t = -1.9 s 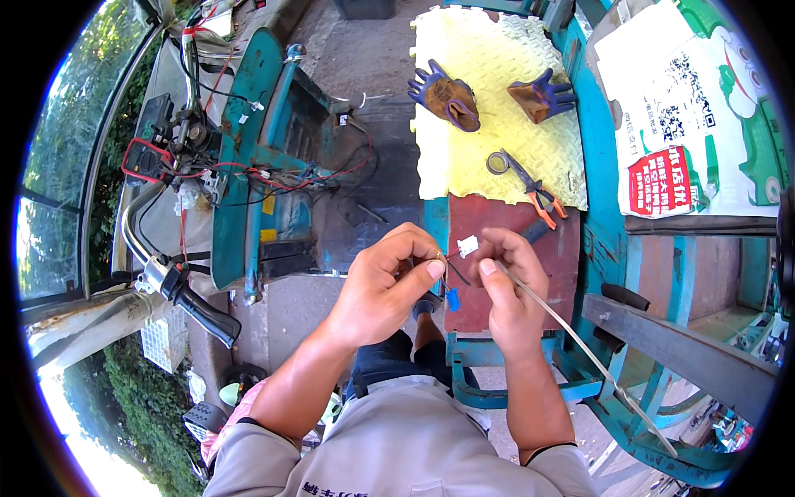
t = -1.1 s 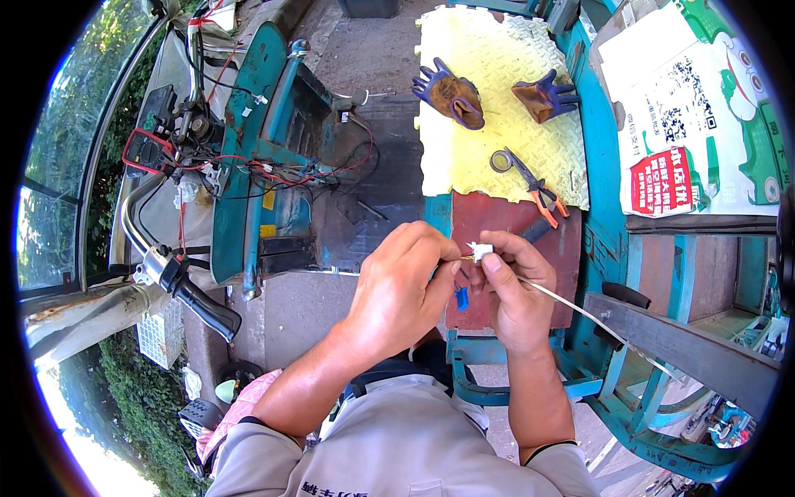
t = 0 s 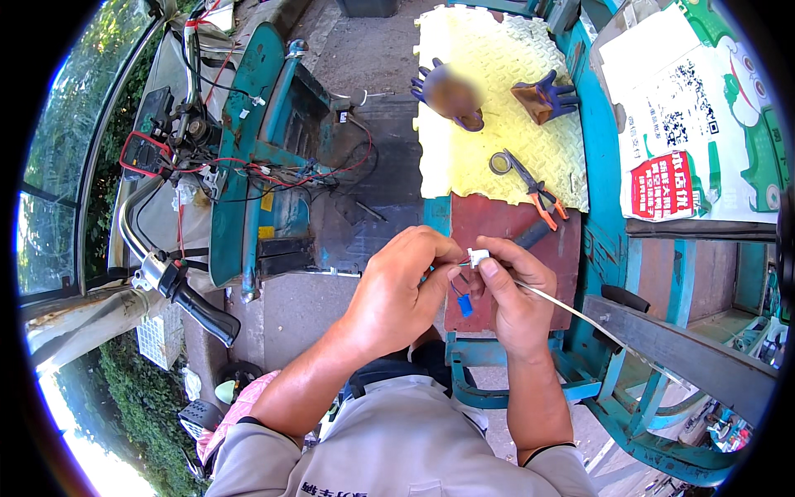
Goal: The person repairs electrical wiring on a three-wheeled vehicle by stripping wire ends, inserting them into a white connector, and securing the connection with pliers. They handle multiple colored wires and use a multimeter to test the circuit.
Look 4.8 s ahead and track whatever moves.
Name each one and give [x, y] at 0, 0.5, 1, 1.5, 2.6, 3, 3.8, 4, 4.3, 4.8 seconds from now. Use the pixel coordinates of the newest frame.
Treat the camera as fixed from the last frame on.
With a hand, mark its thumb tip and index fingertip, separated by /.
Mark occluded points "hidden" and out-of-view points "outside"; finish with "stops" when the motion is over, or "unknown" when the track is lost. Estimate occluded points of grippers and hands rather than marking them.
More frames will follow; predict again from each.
thin metal rod: [591, 321] [593, 323] [562, 247] [529, 187] [505, 178] stops
black throttle grip: [534, 234] [534, 234] [534, 234] [534, 234] [534, 234] [489, 235] [380, 234] [370, 234] hidden hidden
cable with white and blue connectors: [478, 257] [474, 261] [404, 242] [345, 249] [692, 238] hidden [239, 166] [246, 173] [293, 184] [287, 187]
left hand: [450, 272]/[450, 263] [452, 274]/[448, 265] [402, 256]/[397, 230] [359, 262]/[355, 228] [279, 265]/[275, 217] [276, 237]/[270, 204] [184, 121]/[182, 102] [163, 152]/[159, 131] [138, 206]/[130, 186] [137, 207]/[127, 191]
right hand: [481, 263]/[477, 241] [479, 268]/[475, 245] [481, 256]/[475, 241] [511, 236]/[521, 227] [684, 259]/[673, 229] unknown

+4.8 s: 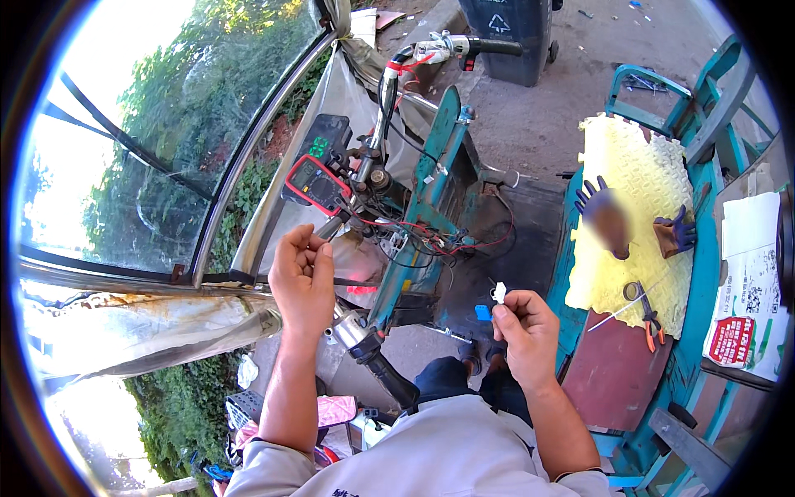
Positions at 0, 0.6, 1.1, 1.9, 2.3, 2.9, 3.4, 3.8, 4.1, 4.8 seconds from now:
black throttle grip: hidden hidden hidden hidden [513, 276] [520, 275] [526, 275] [503, 272] [494, 274] [520, 264]
cable with white and blue connectors: [498, 292] [508, 265] [512, 257] [501, 268] [482, 262] [483, 247] [483, 267] [478, 265] [480, 258] [474, 249]
multicolored wire harness: [441, 240] [441, 240] [441, 240] [440, 243] [442, 257] [449, 258] [453, 256] [455, 261] [458, 254] [434, 221]
left hand: [323, 249]/[311, 228] [312, 239]/[303, 217] [378, 214]/[378, 188] [433, 247]/[436, 228] [446, 247]/[434, 238] [461, 262]/[475, 236] [459, 263]/[476, 244] [462, 264]/[472, 249] [464, 260]/[474, 244] [437, 299]/[425, 285]
right hand: [498, 308]/[501, 304] [508, 282]/[508, 279] [515, 269]/[514, 267] [503, 282]/[503, 279] [487, 272]/[482, 274] [492, 254]/[475, 256] [493, 271]/[486, 283] [485, 270]/[480, 278] [481, 272]/[487, 254] [481, 265]/[483, 242]

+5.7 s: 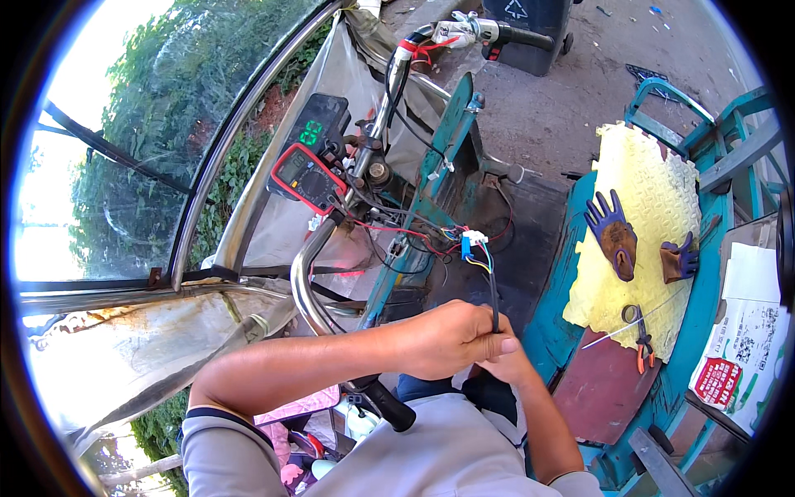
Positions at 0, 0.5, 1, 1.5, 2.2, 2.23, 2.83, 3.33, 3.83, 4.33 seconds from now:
black throttle grip: [485, 341] [464, 362] [516, 360] [521, 355] [518, 349] [518, 349] [639, 293] [629, 257] [638, 268] [638, 268]
cable with white and blue connectors: [476, 239] [478, 205] [478, 232] [476, 220] [467, 233] [471, 229] [493, 221] [499, 210] [525, 210] [525, 210]
multicolored wire harness: [437, 234] [437, 234] [437, 234] [437, 234] [437, 234] [437, 234] [437, 234] [444, 226] [467, 221] [473, 221]
left hand: [511, 343]/[495, 349] [537, 255]/[544, 294] [517, 378]/[530, 330] [516, 389]/[537, 306] [522, 381]/[525, 283] [524, 380]/[529, 283] [445, 218]/[444, 160] [420, 218]/[433, 194] [449, 216]/[454, 212] [456, 220]/[463, 213]
right hand: [474, 350]/[479, 316] [457, 380]/[456, 349] [487, 383]/[494, 368] [497, 381]/[504, 361] [494, 358]/[503, 345] [497, 360]/[505, 346] [640, 283]/[648, 266] [626, 260]/[638, 252] [476, 233]/[471, 223] [488, 237]/[481, 225]

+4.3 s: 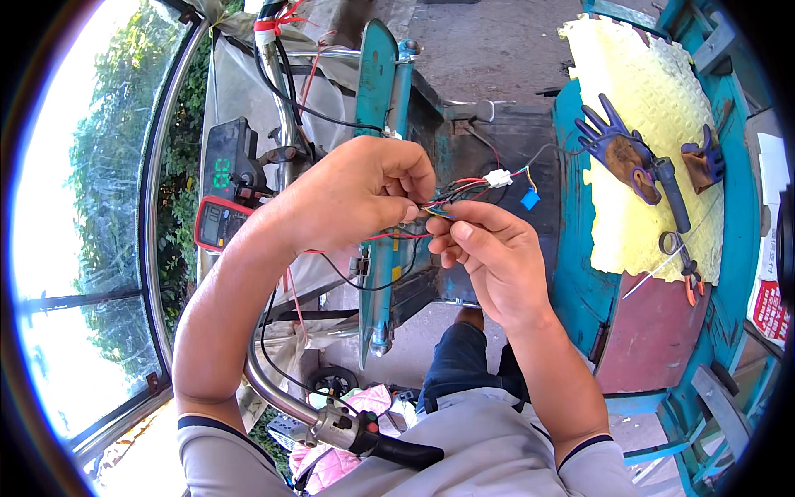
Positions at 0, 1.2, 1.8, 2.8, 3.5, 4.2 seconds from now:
multicolored wire harness: [435, 206] [434, 212] [438, 211] [447, 210] [495, 201] [454, 194]
left hand: [409, 216]/[417, 202] [410, 220]/[405, 204] [411, 226]/[408, 202] [430, 225]/[446, 192] [435, 231]/[452, 218] [433, 207]/[439, 198]
right hand: [462, 224]/[447, 208] [452, 216]/[444, 222] [481, 194]/[466, 206] [465, 226]/[450, 222] [471, 221]/[472, 218] [459, 226]/[461, 216]

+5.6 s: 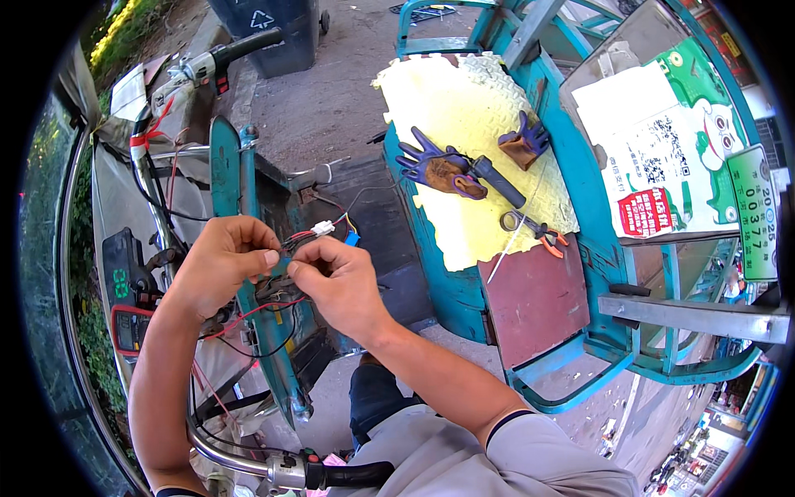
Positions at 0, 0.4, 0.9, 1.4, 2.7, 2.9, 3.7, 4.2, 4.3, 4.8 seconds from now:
orange-handled scissors: [540, 231] [540, 231] [544, 241] [541, 252] [341, 222] [328, 224] [294, 247] [351, 245] [384, 238] [370, 254]
multicolored wire harness: [286, 250] [281, 244] [281, 243] [283, 236] [285, 237] [280, 233] [274, 216] [271, 211] [270, 213] [275, 216]
left hand: [277, 260]/[275, 254] [272, 254]/[270, 251] [272, 251]/[269, 248] [274, 247]/[273, 247] [279, 246]/[277, 245] [276, 245]/[272, 242] [272, 230]/[265, 224] stops
right hand: [290, 266]/[291, 266] [450, 240]/[459, 233] [557, 268]/[567, 246] [524, 284]/[514, 282] [331, 271]/[332, 263] [319, 271]/[317, 262] [289, 298]/[283, 291] [343, 288]/[344, 261] [363, 289]/[374, 253] [384, 296]/[364, 263]

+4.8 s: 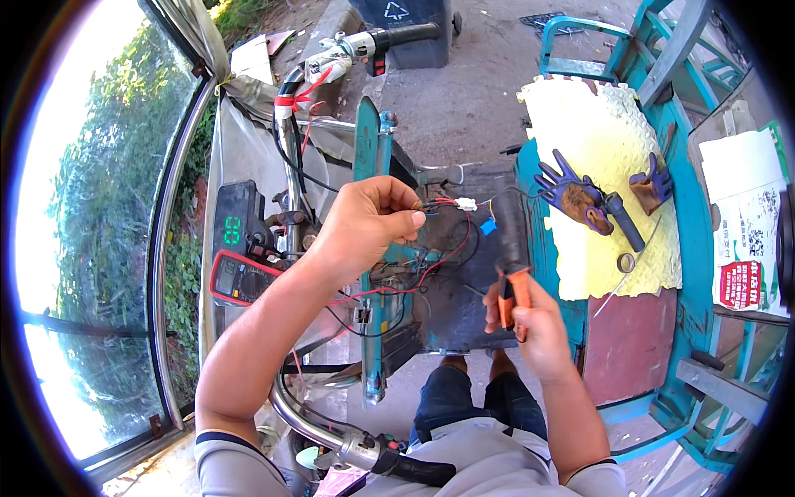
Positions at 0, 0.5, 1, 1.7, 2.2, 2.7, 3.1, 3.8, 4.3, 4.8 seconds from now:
orange-handled scissors: [512, 267] [452, 249] [437, 243] [436, 241] [438, 242] [435, 246] [483, 257] [648, 314] [628, 330] [628, 330]
multicolored wire harness: [430, 209] [428, 209] [424, 211] [424, 210] [426, 210] [425, 214] [425, 212] [425, 234] [416, 273] [423, 275]
left hand: [423, 218]/[416, 211] [423, 219]/[415, 212] [424, 220]/[416, 213] [422, 219]/[414, 210] [423, 220]/[413, 208] [416, 223]/[409, 211] [413, 224]/[406, 213] [407, 250]/[406, 237] [397, 282]/[395, 276] [392, 293]/[391, 291]
right hand: [516, 310]/[500, 274] [440, 294]/[437, 275] [432, 292]/[429, 274] [429, 291]/[426, 271] [429, 292]/[427, 277] [422, 306]/[426, 288] [467, 315]/[472, 293] [634, 337]/[643, 329] [622, 323]/[626, 317] [448, 262]/[430, 269]

